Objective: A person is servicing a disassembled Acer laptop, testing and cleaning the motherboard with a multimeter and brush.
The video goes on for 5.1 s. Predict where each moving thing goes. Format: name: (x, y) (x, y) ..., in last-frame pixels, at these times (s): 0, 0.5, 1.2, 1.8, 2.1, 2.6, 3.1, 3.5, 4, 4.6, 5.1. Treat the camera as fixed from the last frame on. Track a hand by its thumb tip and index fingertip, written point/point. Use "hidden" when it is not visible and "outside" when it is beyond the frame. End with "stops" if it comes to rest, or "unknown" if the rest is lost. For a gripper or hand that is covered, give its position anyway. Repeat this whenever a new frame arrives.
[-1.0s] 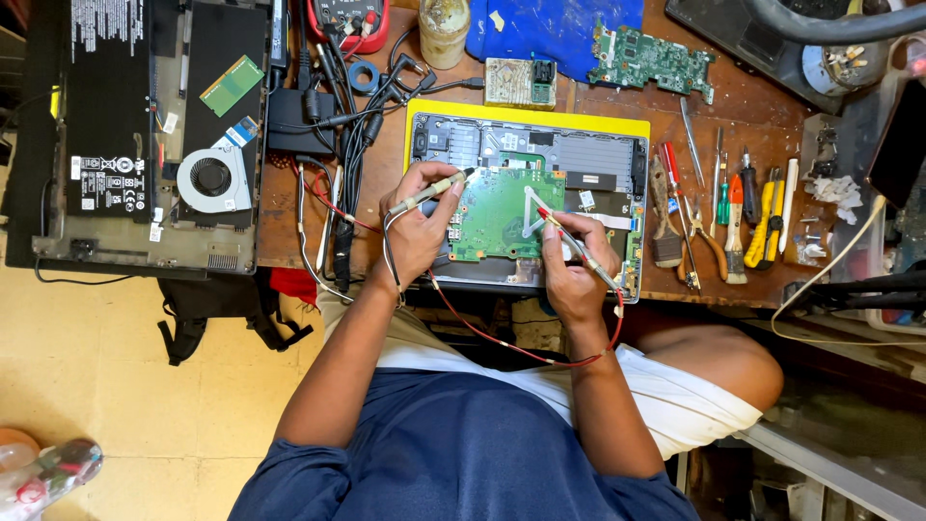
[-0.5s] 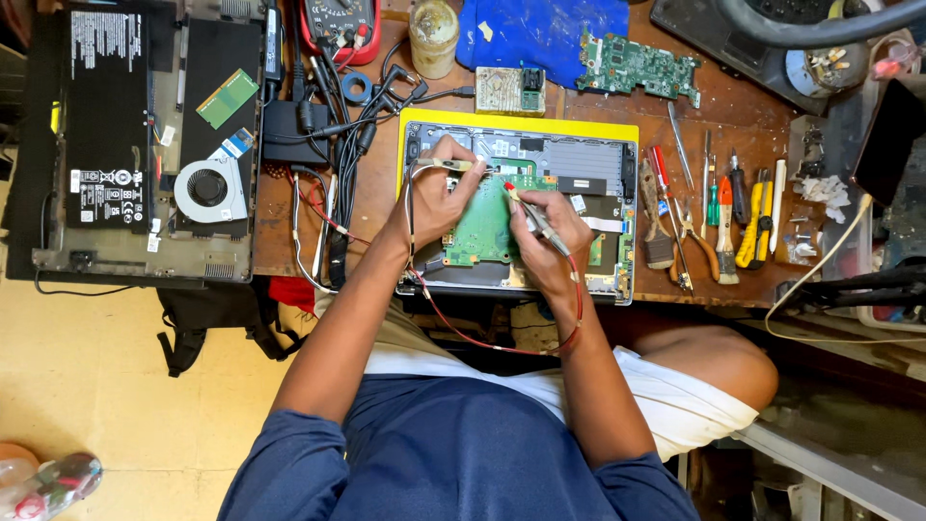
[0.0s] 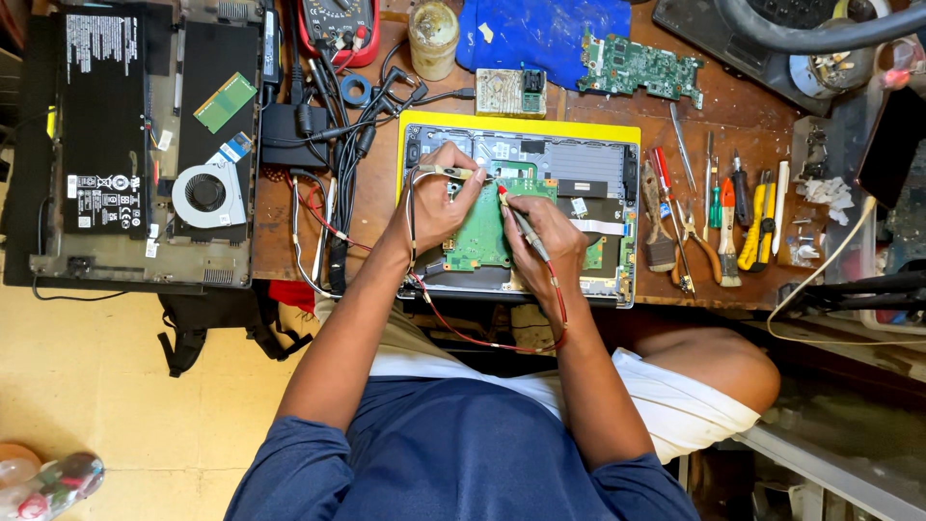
right hand: (504, 209)/(506, 204) (501, 207)/(502, 206) (503, 205)/(501, 206) (503, 207)/(501, 207) (505, 206)/(506, 203) (506, 206)/(504, 200) (505, 205)/(504, 199) (501, 208)/(501, 203) (500, 206)/(501, 199) (505, 206)/(508, 197) (520, 203)/(528, 188)

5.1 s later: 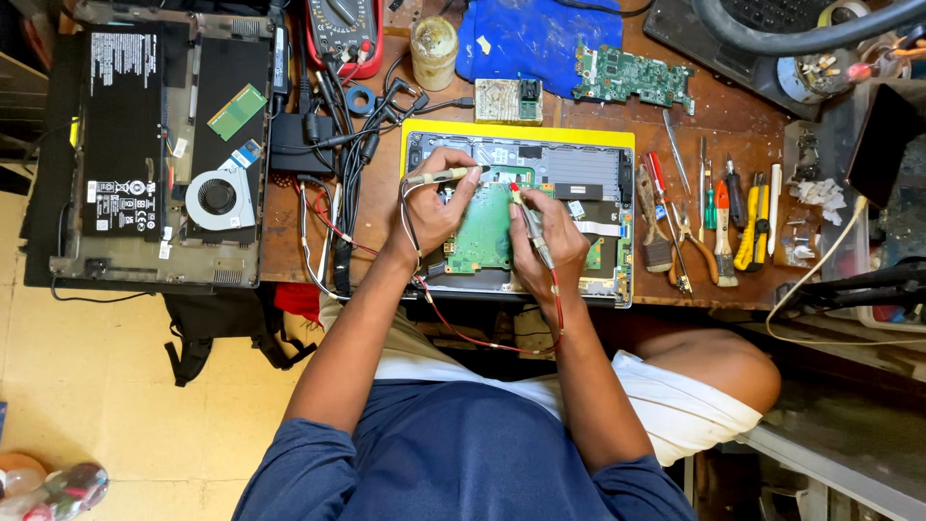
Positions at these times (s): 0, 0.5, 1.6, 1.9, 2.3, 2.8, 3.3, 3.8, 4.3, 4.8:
red-tipped multimeter probe: (532, 229) (514, 229) (342, 114) (362, 161) (353, 183) stops
black-tipped multimeter probe: (441, 175) (446, 187) (367, 151) (399, 162) stops
green laptop motherboard with triangular bracket: (491, 226) (491, 226) (491, 226) (491, 226) (491, 226) (491, 226) (491, 226) (491, 226) (511, 215) (519, 218)
crumpled white tissue: hidden hidden (597, 247) (592, 250) (590, 251) (590, 252) (581, 254) (573, 254) (586, 253) (605, 260)
left hand: (475, 171)/(474, 167) (481, 177)/(486, 172) (338, 172)/(373, 134) (359, 186)/(392, 154) (395, 272)/(410, 273) (367, 287)/(373, 296) (416, 201)/(421, 194) (416, 186)/(413, 180) (463, 214)/(444, 188) (450, 209)/(461, 178)
right hand: (517, 205)/(524, 190) (494, 208)/(501, 194) (585, 227)/(575, 232) (578, 230)/(570, 239) (578, 231)/(570, 242) (582, 232)/(571, 243) (574, 233)/(564, 228) (556, 235)/(557, 230) (555, 239)/(570, 217) (569, 236)/(596, 214)

